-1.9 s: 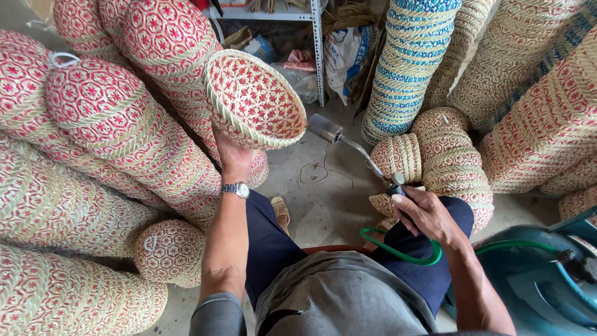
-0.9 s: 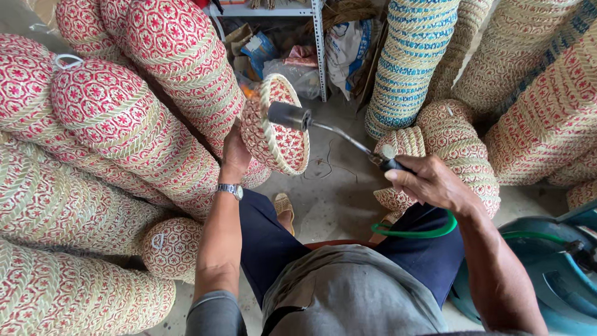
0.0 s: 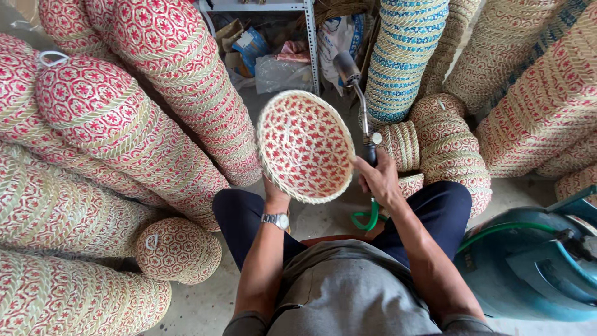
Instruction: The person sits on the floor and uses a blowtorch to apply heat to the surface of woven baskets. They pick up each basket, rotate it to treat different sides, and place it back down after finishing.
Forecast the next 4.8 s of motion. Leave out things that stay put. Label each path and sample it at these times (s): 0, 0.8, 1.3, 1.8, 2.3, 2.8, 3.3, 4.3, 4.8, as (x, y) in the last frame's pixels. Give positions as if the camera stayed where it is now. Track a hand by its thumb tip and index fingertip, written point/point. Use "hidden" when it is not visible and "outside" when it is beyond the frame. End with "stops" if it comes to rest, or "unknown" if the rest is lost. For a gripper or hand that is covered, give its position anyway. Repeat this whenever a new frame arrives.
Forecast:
red-patterned woven basket: (305, 147) (334, 176) (295, 143) (277, 143) (267, 135) (240, 123) (251, 123) (255, 132) (277, 141)
gas blowtorch with green hose: (364, 117) (372, 108) (316, 176) (327, 166) (326, 169) (339, 165) (359, 156) stops
left hand: (268, 152)/(279, 139) (295, 178)/(298, 173) (283, 179)/(271, 169) (281, 179)/(269, 172) (272, 175)/(253, 164) (249, 164)/(238, 158) (226, 150)/(223, 144) (232, 103)/(229, 101) (272, 123)/(261, 109)
right hand: (355, 157)/(364, 164) (375, 146)/(389, 147) (339, 194)/(346, 186) (342, 188)/(354, 185) (342, 194)/(356, 192) (364, 195)/(370, 201) (390, 183)/(394, 200) (394, 184)/(400, 201) (388, 184)/(395, 200)

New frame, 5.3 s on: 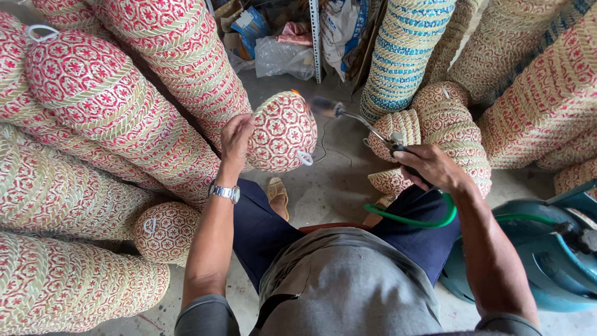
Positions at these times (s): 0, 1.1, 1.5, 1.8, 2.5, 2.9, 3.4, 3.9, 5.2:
red-patterned woven basket: (281, 132) (262, 135) (251, 117) (254, 110) (259, 111) (267, 113) (192, 131) (138, 231) (143, 233)
gas blowtorch with green hose: (372, 130) (369, 134) (372, 134) (360, 142) (349, 141) (349, 124) (359, 123) (365, 117) (364, 135)
left hand: (251, 122)/(257, 121) (211, 128)/(218, 127) (208, 139)/(214, 125) (220, 139)/(230, 124) (224, 130)/(233, 132) (236, 126)/(245, 132) (164, 168)/(166, 155) (128, 269)/(124, 258) (146, 233)/(118, 228)
right hand: (397, 156)/(402, 174) (403, 158)/(416, 176) (406, 164)/(415, 182) (390, 173)/(399, 190) (381, 170)/(387, 183) (376, 159)/(382, 168) (387, 155)/(396, 171) (391, 148)/(399, 160) (391, 165)/(400, 180)

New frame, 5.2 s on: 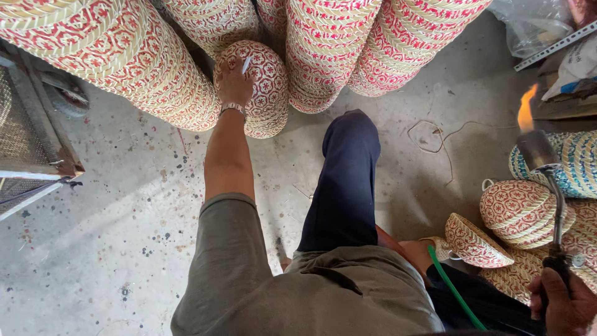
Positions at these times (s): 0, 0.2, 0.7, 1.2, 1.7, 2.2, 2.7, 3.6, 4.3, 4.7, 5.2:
red-patterned woven basket: (476, 243) (476, 243) (476, 243) (476, 243) (476, 243) (498, 244) (429, 202) (469, 62) (468, 82) (473, 54) (483, 34)
gas blowtorch with green hose: (560, 213) (560, 213) (565, 211) outside outside outside outside outside outside outside (574, 260)
left hand: (256, 82)/(238, 54) (259, 88)/(242, 57) (265, 102)/(239, 77) (339, 128)/(330, 106) (483, 202)/(497, 189) (487, 251)/(477, 256) (432, 205)/(434, 200) (437, 18)/(451, 17) (440, 26)/(461, 21) (415, 30)/(449, 20) (419, 53)/(452, 50)
right hand: (548, 269)/(535, 287) (548, 269)/(536, 287) (551, 267)/(537, 282) outside/(581, 286) outside (595, 263)/(575, 253) (592, 261)/(571, 264) outside/(583, 330) outside (595, 331)/outside (560, 320)/(537, 330)

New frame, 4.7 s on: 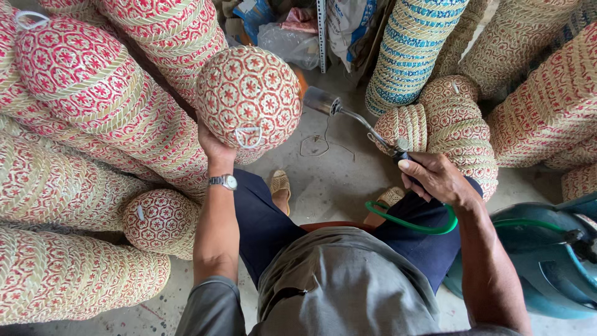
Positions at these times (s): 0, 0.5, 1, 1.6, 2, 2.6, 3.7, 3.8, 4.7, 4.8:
red-patterned woven basket: (248, 97) (249, 84) (251, 85) (270, 102) (270, 112) (275, 115) (281, 122) (275, 120) (280, 116) (269, 107)
gas blowtorch with green hose: (368, 128) (366, 143) (376, 132) (371, 110) (371, 117) (362, 135) (338, 141) (341, 152) (378, 113) (378, 127)
left hand: (197, 115)/(211, 97) (221, 119)/(238, 103) (193, 97)/(210, 79) (232, 98)/(235, 117) (239, 113)/(242, 130) (239, 128)/(248, 122) (269, 134)/(271, 131) (262, 133)/(264, 124) (238, 122)/(249, 120) (224, 122)/(235, 110)
right hand: (401, 165)/(406, 185) (393, 176)/(399, 192) (410, 163)/(413, 184) (395, 140)/(404, 159) (391, 145)/(401, 165) (392, 164)/(401, 183) (368, 168)/(377, 182) (370, 172)/(379, 187) (403, 140)/(413, 162) (403, 152)/(413, 173)

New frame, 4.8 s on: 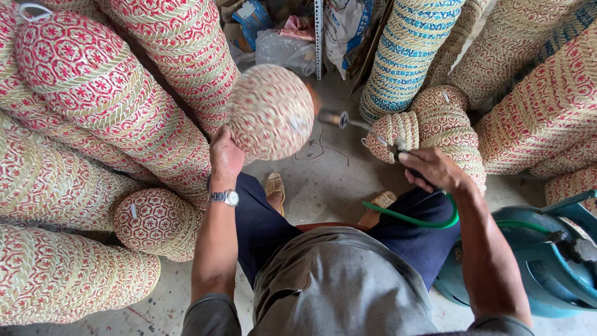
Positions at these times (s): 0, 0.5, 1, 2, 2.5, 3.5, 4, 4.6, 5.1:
red-patterned woven basket: (271, 112) (278, 115) (256, 100) (322, 137) (341, 179) (272, 110) (293, 123) (283, 120) (281, 116)
gas blowtorch with green hose: (376, 133) (364, 139) (370, 131) (379, 106) (372, 112) (338, 162) (324, 163) (356, 143) (378, 149)
left hand: (227, 124)/(238, 114) (258, 130)/(263, 127) (279, 148)/(279, 139) (348, 182)/(347, 170) (306, 153)/(301, 161) (266, 151)/(253, 141) (283, 161)/(269, 149) (274, 159)/(263, 148) (252, 141)/(250, 139)
right hand: (400, 158)/(409, 178) (392, 167)/(400, 185) (394, 161)/(403, 179) (361, 151)/(374, 155) (377, 155)/(389, 153) (363, 192)/(370, 191) (347, 185)/(353, 185) (374, 177)/(379, 184) (393, 179)/(398, 199)

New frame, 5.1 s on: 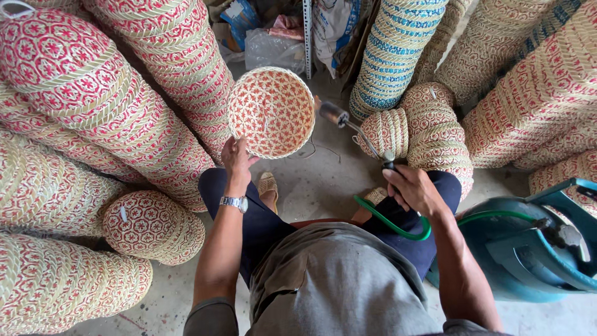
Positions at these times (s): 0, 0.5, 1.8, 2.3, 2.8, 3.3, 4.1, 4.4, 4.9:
red-patterned woven basket: (271, 112) (302, 126) (315, 153) (289, 133) (300, 129) (264, 111) (152, 176) (120, 222) (133, 231)
gas blowtorch with green hose: (368, 142) (326, 134) (368, 109) (363, 113) (315, 143) (373, 128) (367, 102) (356, 113) (371, 121)
left hand: (243, 137)/(241, 135) (267, 140)/(269, 139) (296, 159)/(272, 135) (300, 173)/(302, 167) (298, 176)/(301, 169) (234, 133)/(239, 129) (142, 213)/(134, 208) (113, 261)/(107, 256) (115, 266)/(118, 269)
right hand: (384, 171)/(390, 190) (352, 159)/(360, 167) (356, 148)/(368, 152) (376, 154)/(380, 162) (344, 170)/(348, 163) (396, 159)/(404, 175) (383, 142)/(386, 157) (379, 152)/(386, 165) (390, 159)/(397, 172)

